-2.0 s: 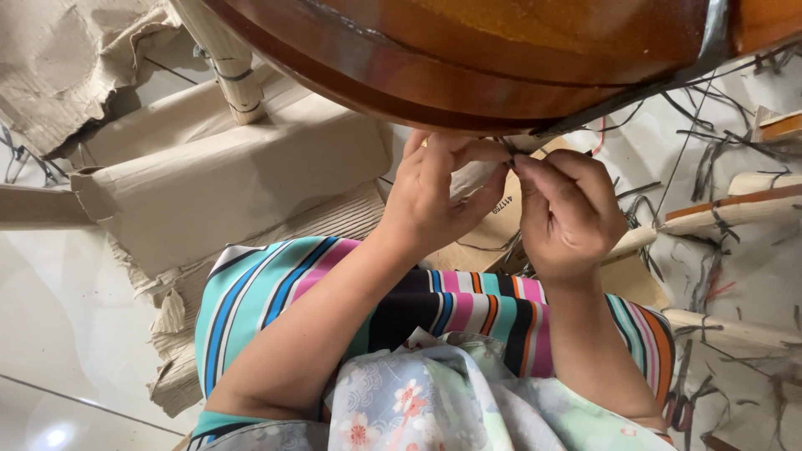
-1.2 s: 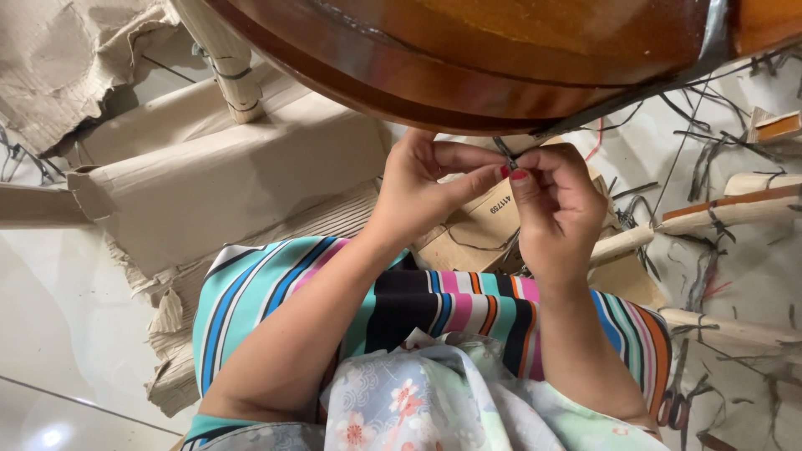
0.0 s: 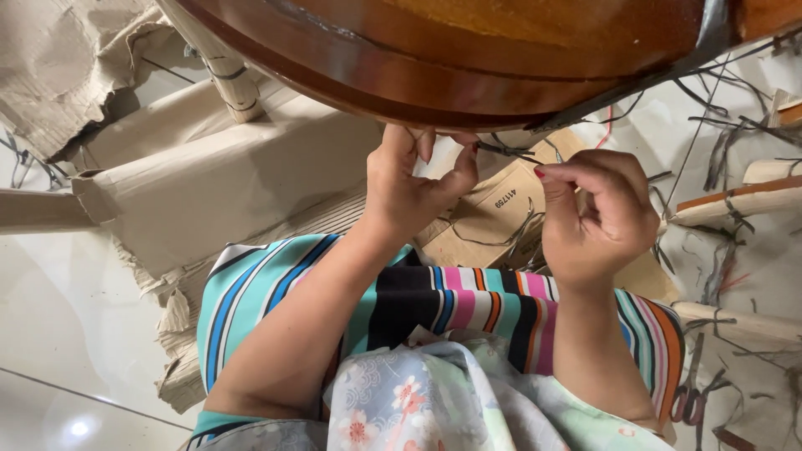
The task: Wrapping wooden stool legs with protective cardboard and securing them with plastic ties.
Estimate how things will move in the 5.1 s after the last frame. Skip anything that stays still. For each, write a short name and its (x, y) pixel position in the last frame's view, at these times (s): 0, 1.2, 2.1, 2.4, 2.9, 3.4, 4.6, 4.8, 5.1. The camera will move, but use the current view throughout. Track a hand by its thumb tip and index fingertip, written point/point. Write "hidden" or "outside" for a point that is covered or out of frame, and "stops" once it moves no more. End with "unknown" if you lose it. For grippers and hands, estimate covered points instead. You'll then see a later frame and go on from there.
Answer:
black plastic tie: hidden hidden (504, 218) (516, 224) (504, 224) (495, 143) (472, 200) (479, 202) (482, 196)
left hand: (472, 144)/(432, 158) (498, 296)/(494, 276) (501, 254)/(503, 209) (510, 244)/(517, 248) (484, 213)/(495, 215) (416, 162)/(405, 146) (445, 219)/(441, 215) (468, 216)/(470, 215) (471, 206)/(484, 200)
right hand: (547, 158)/(549, 170) (498, 219)/(491, 207) (513, 244)/(504, 229) (535, 227)/(517, 208) (522, 233)/(518, 231) (557, 162)/(550, 157) (495, 205)/(490, 203) (474, 216)/(473, 210) (470, 220)/(471, 216)

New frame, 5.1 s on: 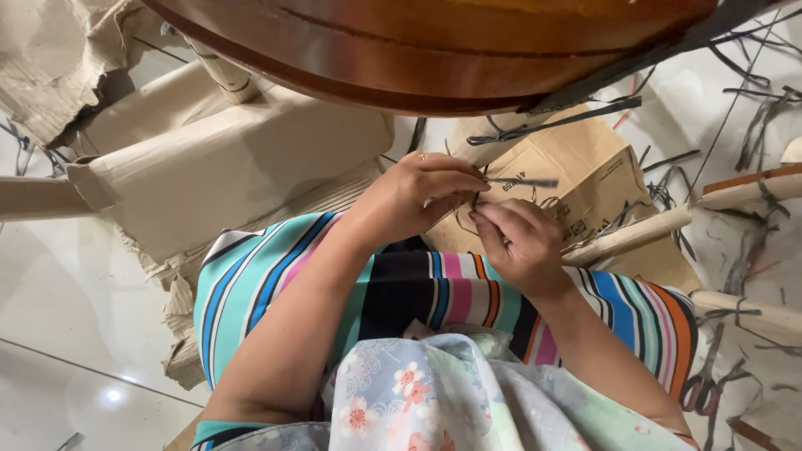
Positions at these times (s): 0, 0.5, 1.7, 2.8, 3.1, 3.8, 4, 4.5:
black plastic tie: (484, 184) (473, 189) (468, 176) (466, 164) (487, 162) (485, 159) (486, 161) (476, 173)
left hand: (472, 195)/(485, 189) (463, 186)/(473, 189) (446, 196)/(459, 205) (429, 163)/(437, 171) (461, 180)/(467, 196) (451, 171)/(459, 183) (465, 180)/(470, 193) (454, 172)/(465, 168)
right hand: (471, 209)/(472, 206) (484, 187)/(481, 184) (470, 195)/(472, 179) (496, 165)/(498, 172) (500, 165)/(500, 171) (507, 158)/(507, 170) (510, 162)/(507, 174) (490, 201)/(496, 209)

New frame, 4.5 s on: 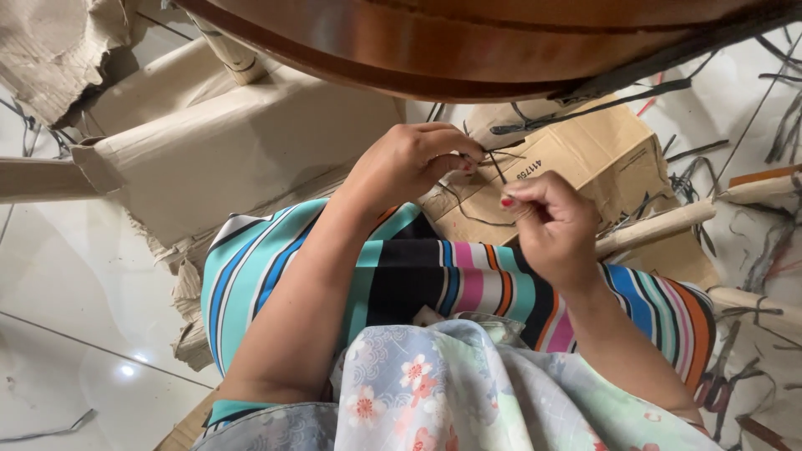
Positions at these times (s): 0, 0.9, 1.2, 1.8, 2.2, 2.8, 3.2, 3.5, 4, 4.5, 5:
black plastic tie: (493, 162) (476, 175) (475, 172) (474, 153) (474, 148) (472, 153) (476, 153) stops
left hand: (469, 159)/(482, 156) (475, 163)/(474, 173) (474, 162)/(467, 173) (470, 147)/(464, 138) (462, 170)/(433, 83) (467, 164)/(444, 114) (447, 149)/(410, 76) (438, 140)/(411, 82) (485, 280)/(491, 256) (474, 328)/(502, 316) (480, 330)/(504, 314)
right hand: (506, 191)/(512, 200) (487, 170)/(483, 172) (485, 168)/(485, 167) (480, 157)/(475, 162) (488, 153)/(482, 154) (476, 160)/(480, 161) (495, 151)/(499, 150) (513, 147)/(520, 149) (598, 227)/(590, 217) (510, 230)/(506, 214) (538, 205)/(539, 194)

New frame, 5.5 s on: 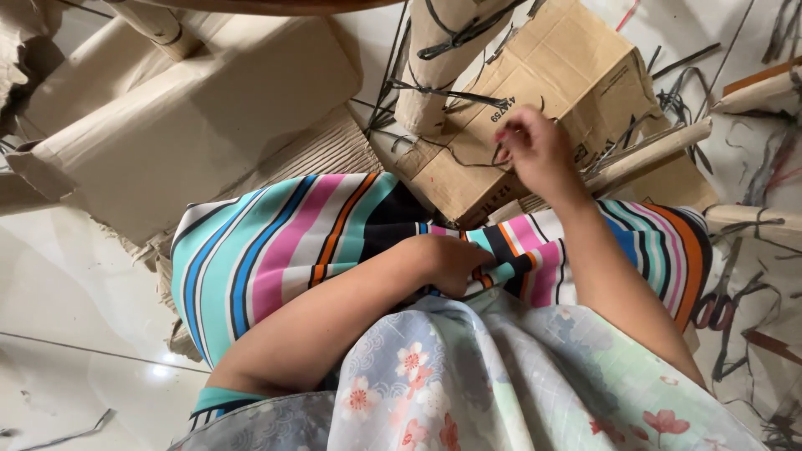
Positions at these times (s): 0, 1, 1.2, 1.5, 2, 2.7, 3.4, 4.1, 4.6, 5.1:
black plastic tie: (501, 148) (527, 189) (517, 169) (496, 155) (473, 115) (463, 114) (438, 73) (428, 111) (425, 140) (447, 164)
left hand: (461, 283)/(490, 266) (495, 192)/(500, 191) (507, 201)/(515, 186) (459, 153)/(454, 164) (420, 140)/(418, 158) (381, 138)/(380, 144) (402, 95)/(413, 66) (395, 93)/(402, 91) (392, 151)/(386, 150) (432, 159)/(436, 168)
right hand: (499, 128)/(501, 130) (578, 133)/(568, 138) (564, 121)/(558, 124) (531, 129)/(527, 126) (533, 83)/(523, 94) (552, 95)/(552, 91) (480, 71)/(483, 91) (461, 109)/(454, 106) (457, 133)/(446, 125) (447, 194)/(440, 195)

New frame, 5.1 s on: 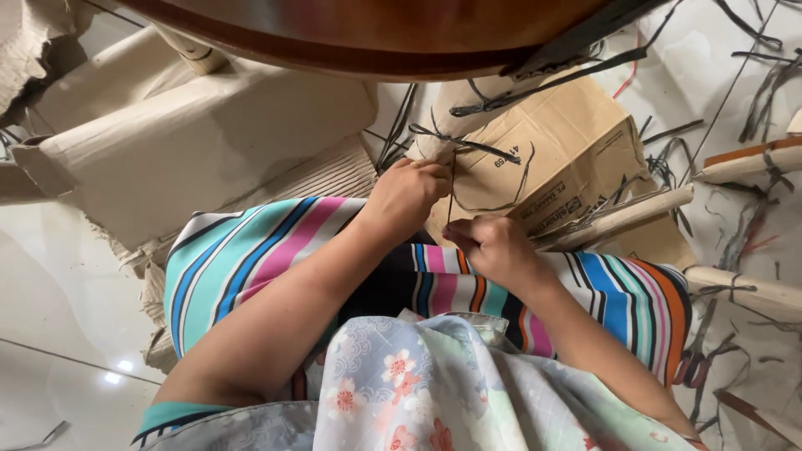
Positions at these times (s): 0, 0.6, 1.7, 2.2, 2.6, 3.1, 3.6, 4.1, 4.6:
black plastic tie: (451, 200) (437, 201) (442, 169) (442, 165) (427, 159) (415, 166) (439, 158) (452, 149) (456, 143)
left hand: (436, 194)/(439, 202) (441, 187)/(445, 195) (436, 171)/(434, 166) (424, 175)/(426, 155) (432, 174)/(438, 177) (367, 142)/(386, 137) (421, 142)/(426, 155) (435, 153)/(437, 163) (447, 149)/(442, 152)
right hand: (449, 229)/(441, 229) (428, 222)/(432, 215) (434, 179)/(431, 183) (447, 180)/(449, 182) (434, 185)/(427, 183) (444, 174)/(449, 169) (472, 150)/(470, 153) (472, 143)/(472, 146) (477, 140)/(476, 142)

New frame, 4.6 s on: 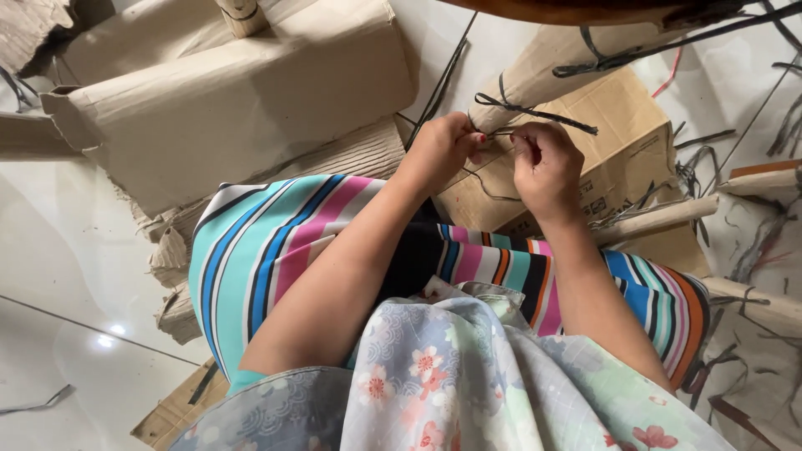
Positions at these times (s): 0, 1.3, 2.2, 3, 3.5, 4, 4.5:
black plastic tie: (495, 133) (474, 140) (469, 164) (476, 145) (478, 140) (475, 142) (487, 138)
left hand: (484, 138)/(477, 141) (480, 136)/(472, 134) (478, 145)/(473, 142) (469, 144)/(464, 151) (477, 147)/(471, 152) (465, 149)/(461, 150) (471, 147)/(483, 142)
right hand: (518, 131)/(518, 133) (506, 158)/(506, 150) (483, 146)/(480, 144) (483, 149)/(483, 142) (483, 143)/(482, 135) (483, 145)/(496, 138) (488, 147)/(498, 138)

